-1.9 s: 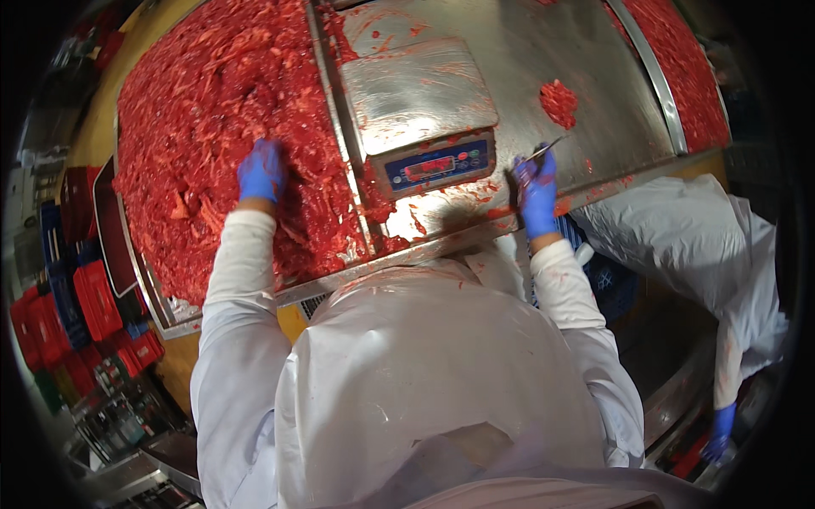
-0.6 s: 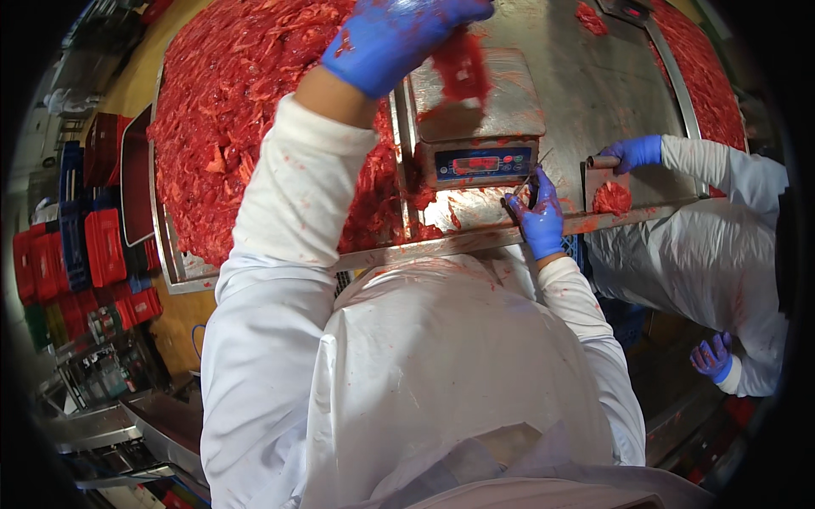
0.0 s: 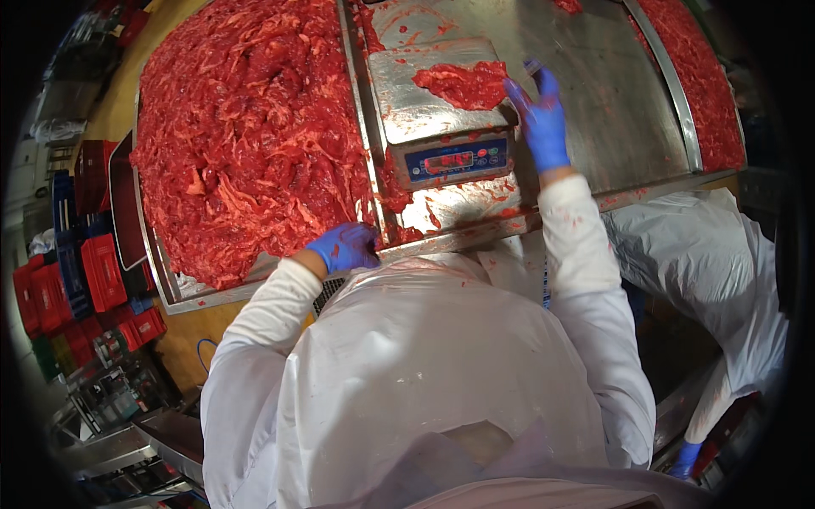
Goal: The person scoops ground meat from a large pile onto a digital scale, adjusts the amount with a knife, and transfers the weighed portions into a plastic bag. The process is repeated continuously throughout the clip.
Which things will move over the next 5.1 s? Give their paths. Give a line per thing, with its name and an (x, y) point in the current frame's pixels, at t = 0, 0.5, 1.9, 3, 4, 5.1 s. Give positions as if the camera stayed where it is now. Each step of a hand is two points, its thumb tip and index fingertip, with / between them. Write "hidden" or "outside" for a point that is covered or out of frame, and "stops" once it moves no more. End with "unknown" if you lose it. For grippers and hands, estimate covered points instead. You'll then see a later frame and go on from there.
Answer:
metal scissors: (532, 71) (521, 53) (449, 185) (386, 222) (499, 159) (524, 95)
left hand: (369, 255)/(367, 242) (411, 135)/(417, 123) (386, 172)/(375, 139) (370, 260)/(370, 247) (344, 105)/(333, 67) (326, 171)/(324, 148)
right hand: (496, 90)/(527, 67) (506, 62)/(504, 44) (458, 211)/(451, 204) (407, 243)/(397, 220) (507, 166)/(506, 154) (511, 124)/(505, 108)

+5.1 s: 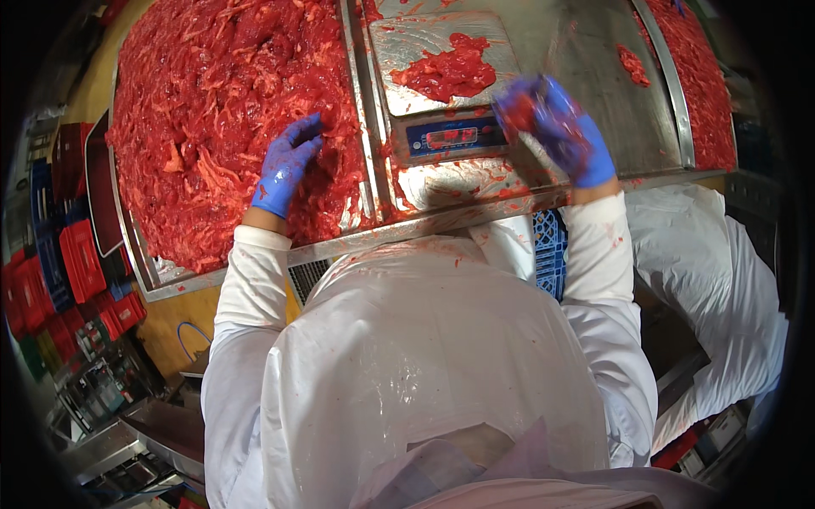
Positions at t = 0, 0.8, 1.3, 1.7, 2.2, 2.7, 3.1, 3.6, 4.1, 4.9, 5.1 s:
metal scissors: (545, 79) (516, 56) (527, 135) (495, 160) (518, 157) (518, 59) (547, 55) (438, 122) (444, 122) (410, 97) (412, 97)
portion of red meat: hidden hidden (311, 165) (328, 153) (469, 75) (467, 71) (473, 79) (453, 74) (443, 74) (437, 72) (433, 72)
left hand: (318, 141)/(317, 116) (247, 196)/(230, 191) (299, 155)/(294, 139) (329, 105)/(335, 95) (371, 55)/(372, 31) (432, 96)/(424, 83) (427, 95)/(420, 80) (403, 107)/(398, 104) (395, 107)/(392, 106) (389, 127)/(387, 124) (359, 127)/(356, 128)
right hand: (529, 106)/(522, 89) (506, 57)/(523, 50) (513, 138)/(530, 118) (491, 183)/(501, 159) (504, 179)/(512, 164) (514, 67)/(519, 59) (517, 73)/(521, 61) (447, 145)/(438, 149) (474, 132)/(449, 147) (425, 109)/(412, 122) (420, 103)/(409, 113)

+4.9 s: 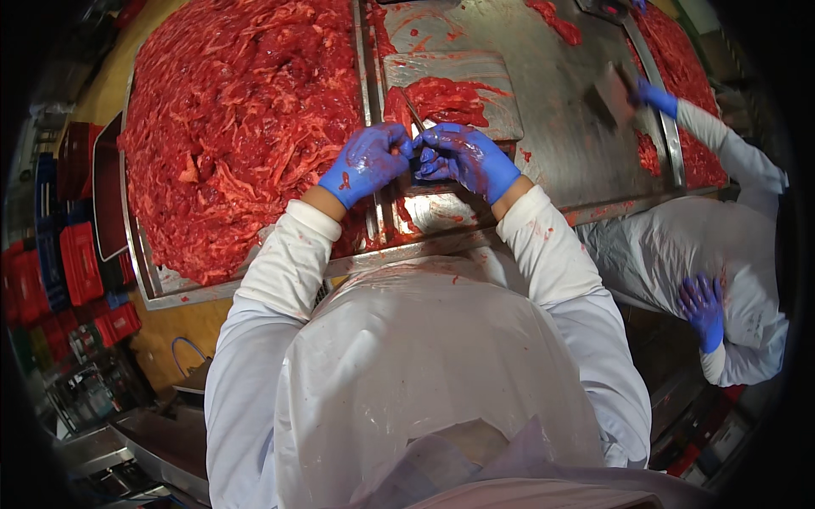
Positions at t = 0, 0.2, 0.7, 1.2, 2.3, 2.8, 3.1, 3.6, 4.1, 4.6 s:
metal scissors: (418, 125) (420, 125) (436, 230) (492, 90) (494, 172) (448, 136) (447, 135) (444, 133) (425, 106) (476, 228)
portion of red meat: (442, 102) (439, 102) (445, 99) (463, 99) (462, 106) (462, 104) (460, 103) stops
left hand: (398, 152)/(395, 150) (370, 152)/(366, 153) (280, 161)/(266, 133) (434, 120)/(441, 80) (406, 125)/(399, 112) (427, 132)/(419, 124) (421, 133)/(414, 125) (409, 111)/(397, 105) (403, 122)/(391, 118) (305, 150)/(303, 141)
right hand: (431, 137)/(419, 148) (427, 131)/(416, 140) (450, 228)/(440, 230) (465, 126)/(467, 115) (491, 193)/(491, 180) (460, 160)/(451, 164) (460, 149)/(449, 155) (445, 139)/(440, 148) (429, 121)/(424, 131) (488, 226)/(483, 215)

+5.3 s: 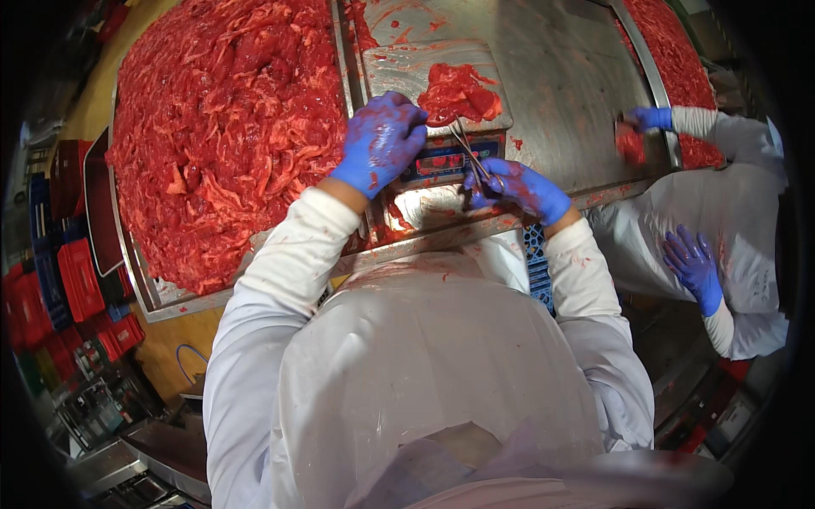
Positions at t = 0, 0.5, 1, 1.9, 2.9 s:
metal scissors: (471, 155) (443, 132) (339, 151) (482, 78) (350, 163)
left hand: (420, 129)/(417, 117) (412, 135)/(405, 124) (327, 208)/(326, 188) (387, 96)/(385, 64) (333, 152)/(330, 132)
right hand: (479, 176)/(469, 176) (456, 155)/(443, 156) (363, 184)/(359, 161) (463, 111)/(462, 105) (388, 191)/(382, 146)

